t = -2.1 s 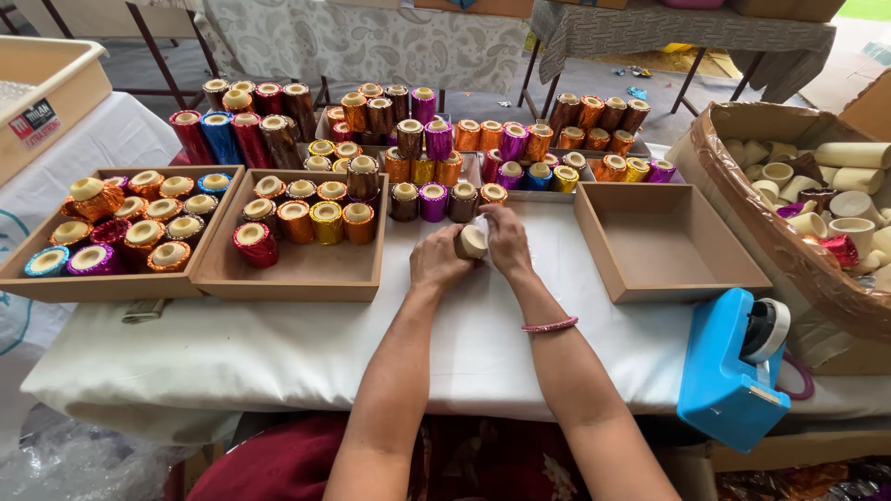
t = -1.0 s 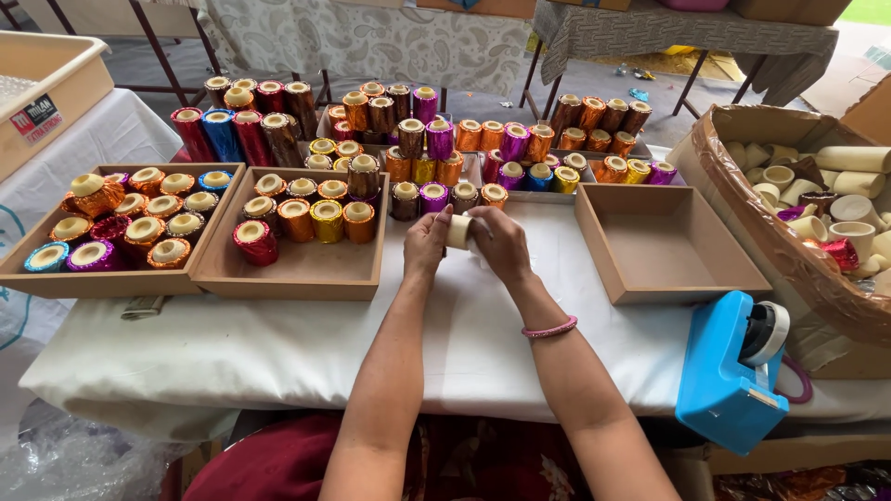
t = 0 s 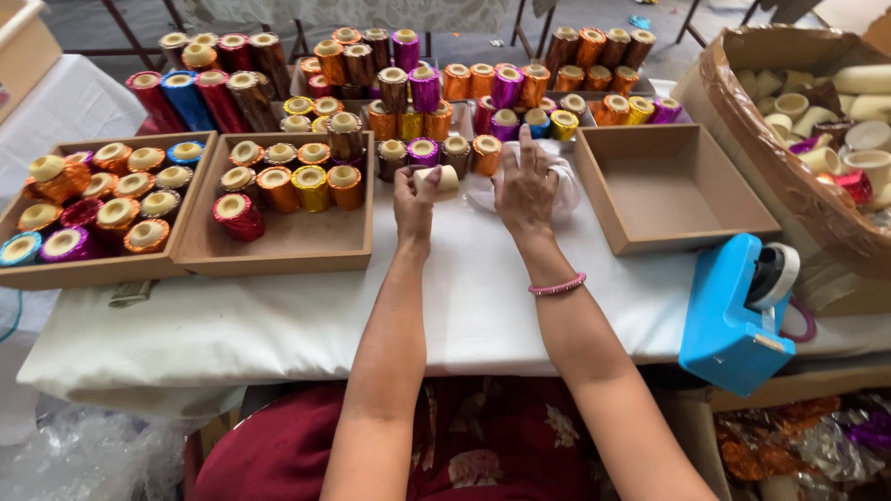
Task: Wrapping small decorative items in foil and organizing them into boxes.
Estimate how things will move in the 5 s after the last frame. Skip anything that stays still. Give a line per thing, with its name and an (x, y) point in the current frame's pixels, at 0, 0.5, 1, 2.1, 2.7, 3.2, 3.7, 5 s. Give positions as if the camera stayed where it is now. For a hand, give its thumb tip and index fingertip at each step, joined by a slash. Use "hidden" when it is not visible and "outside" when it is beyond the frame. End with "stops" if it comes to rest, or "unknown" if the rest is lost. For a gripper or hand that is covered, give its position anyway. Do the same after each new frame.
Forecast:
small cream cylindrical tube: (439, 182) (459, 194) (461, 211) (481, 212) (469, 199) (423, 187) (406, 185) (408, 205)
orange foil sheet: hidden hidden hidden hidden outside (462, 158) (427, 185) (431, 231)
left hand: (438, 167)/(427, 171) (477, 206)/(439, 176) (472, 230)/(456, 191) (490, 232)/(476, 194) (488, 216)/(462, 181) (406, 175)/(426, 161) (398, 172)/(413, 170) (415, 182)/(406, 200)
right hand: (494, 178)/(506, 145) (626, 81)/(665, 44) outside (827, 435)/(846, 434) outside (464, 178)/(462, 142) (473, 169)/(490, 163) (438, 212)/(446, 212)

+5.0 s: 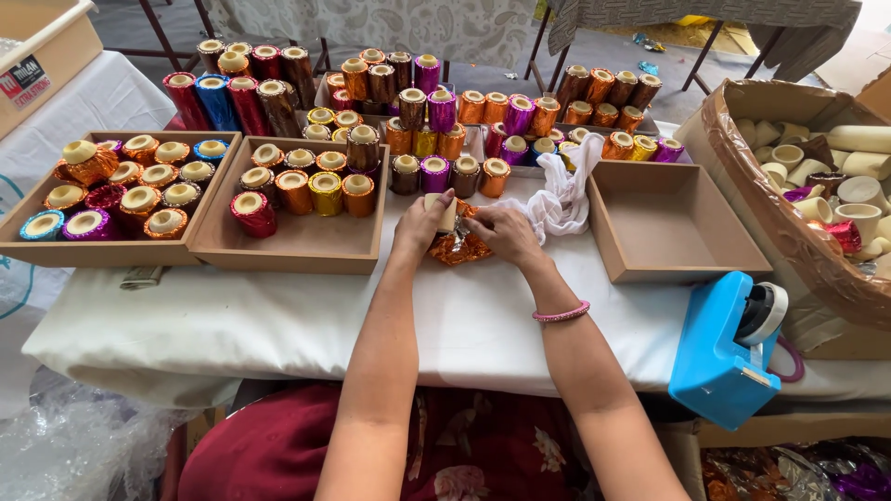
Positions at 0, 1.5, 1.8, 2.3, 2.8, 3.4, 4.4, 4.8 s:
small cream cylindrical tube: (441, 213) (484, 213) (472, 230) (472, 229) (467, 227) hidden hidden hidden
orange foil sheet: (461, 239) (463, 234) (463, 223) (474, 226) (463, 229) (465, 225) (466, 231) (467, 232)
left hand: (452, 192)/(438, 208) (455, 266)/(447, 212) (467, 252)/(443, 192) (465, 243)/(462, 209) (465, 244)/(455, 215) (463, 242)/(460, 220) (463, 232)/(462, 231) (463, 232)/(461, 233)
right hand: (470, 221)/(476, 222) (485, 230)/(496, 194) (476, 244)/(470, 207) (473, 288)/(486, 248) (481, 250)/(487, 237) (486, 213)/(485, 206) (481, 215)/(481, 216) (473, 236)/(481, 240)

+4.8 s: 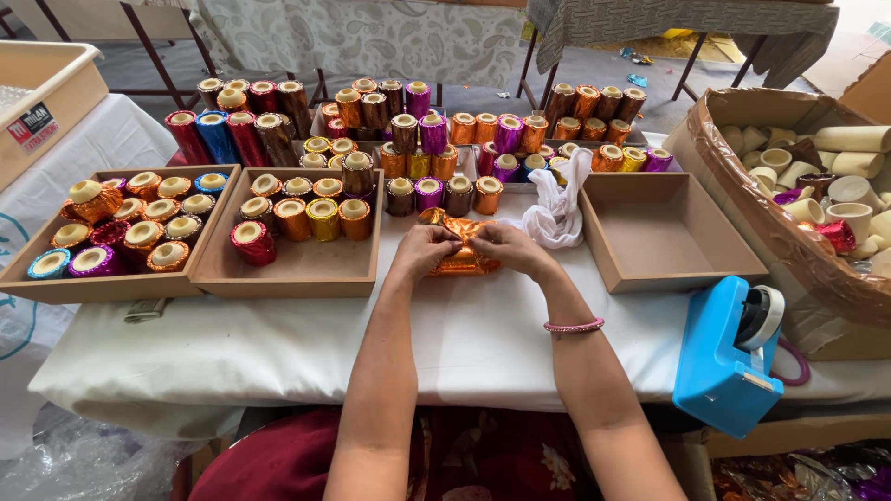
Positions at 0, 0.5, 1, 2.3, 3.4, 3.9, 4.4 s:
left hand: (458, 245)/(456, 247) (457, 240)/(458, 244) (457, 238)/(454, 244) (445, 232)/(441, 220) (464, 274)/(459, 249) (467, 267)/(463, 248) (467, 262)/(462, 243)
right hand: (468, 249)/(477, 252) (500, 204)/(496, 228) (486, 212)/(489, 211) (463, 277)/(461, 250) (501, 211)/(513, 205) (491, 222)/(495, 228) (466, 255)/(461, 246)

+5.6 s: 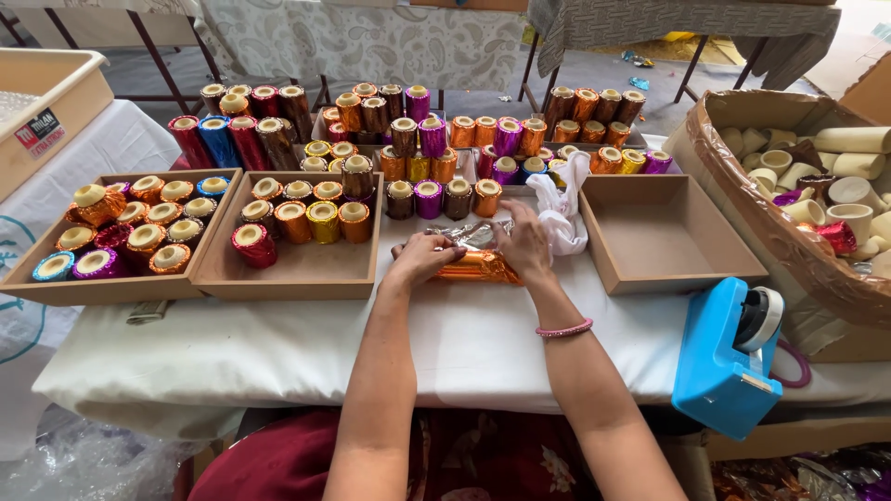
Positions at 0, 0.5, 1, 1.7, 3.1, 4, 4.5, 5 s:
orange foil sheet: (476, 255) (477, 254) (469, 259) (467, 251) (463, 244) (463, 250) (467, 248) (462, 240)
left hand: (466, 251)/(455, 255) (465, 247)/(456, 253) (460, 237)/(455, 228) (465, 253)/(448, 239) (466, 257)/(454, 229) stops
right hand: (492, 229)/(507, 207) (493, 216)/(502, 214) (470, 273)/(471, 245) (469, 269)/(473, 249) (468, 267)/(471, 231) (473, 236)/(470, 232) (473, 245)/(468, 237) (473, 252)/(465, 233)

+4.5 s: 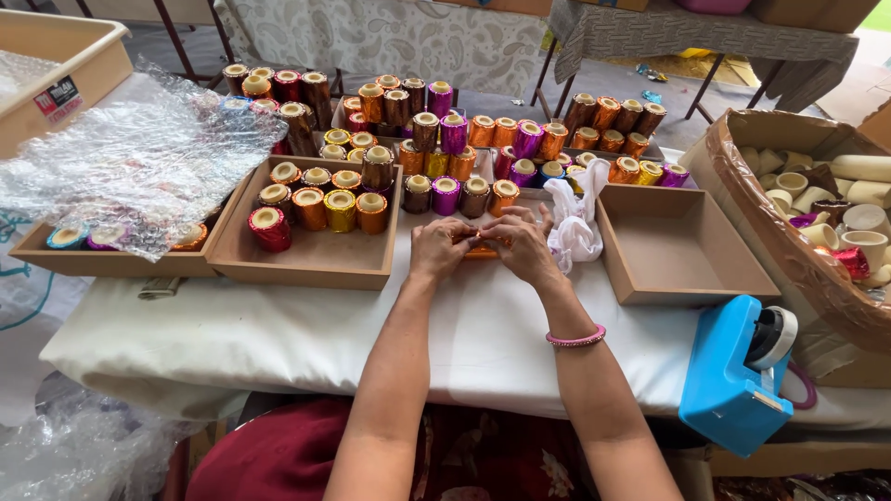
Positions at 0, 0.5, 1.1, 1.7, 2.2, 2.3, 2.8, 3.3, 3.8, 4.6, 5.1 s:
orange foil sheet: (480, 246) (477, 238) (500, 241) (499, 242) (498, 241) (497, 241) (496, 241) (496, 240) (497, 241) (465, 239) (459, 236)
piece of clear tape: hidden hidden hidden hidden hidden hidden (784, 407) (775, 409) (774, 448) hidden hidden
left hand: (477, 239)/(473, 233) (472, 244)/(470, 233) (479, 252)/(472, 235) (471, 251)/(472, 237) (472, 252)/(469, 235) (471, 250)/(469, 235) (471, 252)/(468, 235) (473, 250)/(467, 234) (474, 249)/(469, 233) (469, 251)/(453, 201) (461, 243)/(451, 193)
right hand: (486, 244)/(482, 236) (486, 251)/(480, 231) (760, 330)/(795, 325) (797, 401)/(783, 396) (808, 428)/(801, 414) (806, 421)/(801, 409) (778, 426)/(783, 414) (781, 429)/(825, 430) (758, 441)/(792, 439) (472, 216)/(481, 200) (469, 224)/(489, 208)

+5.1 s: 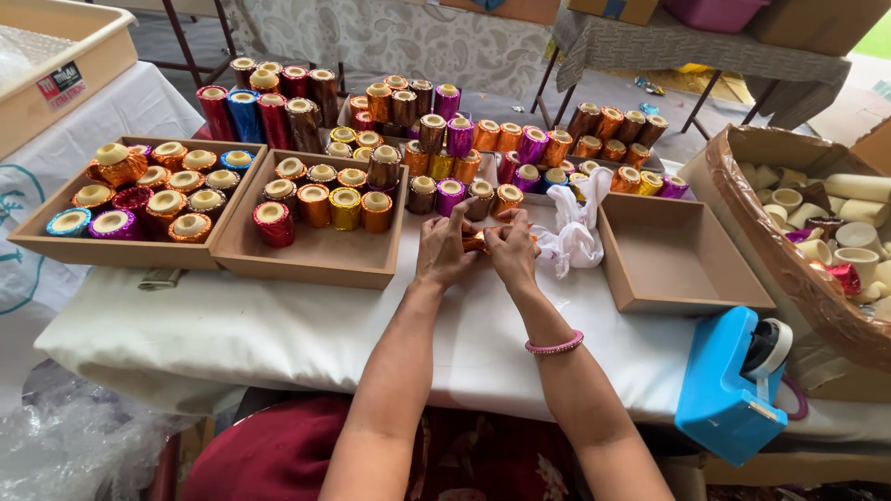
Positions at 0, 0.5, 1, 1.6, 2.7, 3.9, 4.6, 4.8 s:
left hand: (478, 248)/(471, 199) (477, 248)/(477, 234) (476, 254)/(475, 230) (486, 232)/(441, 191) (480, 255)/(460, 212) (469, 239)/(459, 209) (475, 235)/(467, 212) (465, 231)/(459, 212)
right hand: (486, 229)/(505, 215) (484, 243)/(503, 229) (485, 261)/(481, 227) (468, 243)/(499, 197) (489, 219)/(508, 190) (480, 237)/(503, 207) (485, 232)/(498, 209) (501, 229)/(497, 208)

